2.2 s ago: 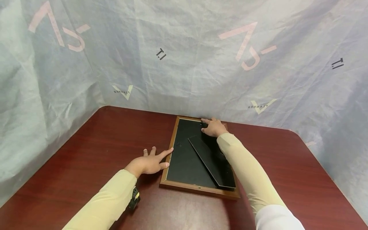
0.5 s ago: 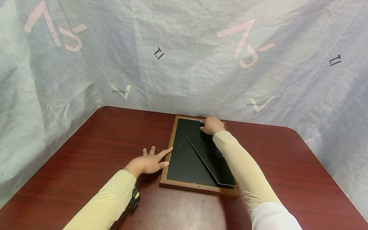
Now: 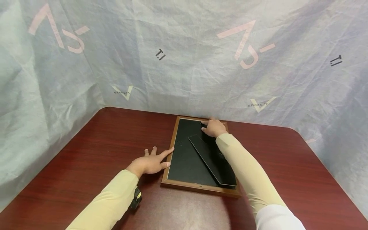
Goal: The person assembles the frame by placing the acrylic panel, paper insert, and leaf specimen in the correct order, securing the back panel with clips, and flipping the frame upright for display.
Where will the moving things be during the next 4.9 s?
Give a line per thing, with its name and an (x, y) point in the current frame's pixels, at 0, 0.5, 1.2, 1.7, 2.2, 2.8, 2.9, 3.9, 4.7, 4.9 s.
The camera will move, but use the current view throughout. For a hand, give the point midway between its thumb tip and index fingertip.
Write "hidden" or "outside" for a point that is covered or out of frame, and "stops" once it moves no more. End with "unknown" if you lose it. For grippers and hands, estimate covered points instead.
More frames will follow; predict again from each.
right hand: (204, 125) (205, 125) (193, 126) (183, 128) (181, 129) stops

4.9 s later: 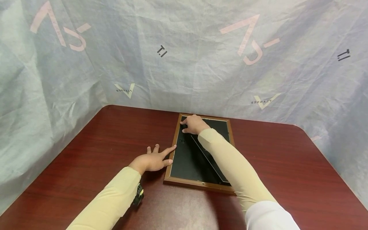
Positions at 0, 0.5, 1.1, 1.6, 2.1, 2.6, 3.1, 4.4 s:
right hand: (183, 128) (184, 128) (184, 128) (184, 129) (190, 127) (196, 137) (191, 145) (186, 145)

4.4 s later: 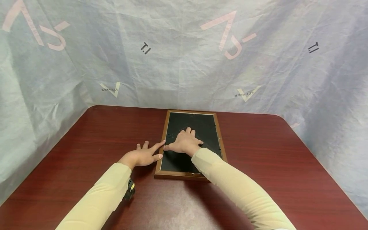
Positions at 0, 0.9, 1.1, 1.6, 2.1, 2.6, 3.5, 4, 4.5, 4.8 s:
right hand: (175, 140) (177, 139) (178, 140) (184, 139) (201, 135) (214, 136) (216, 140) stops

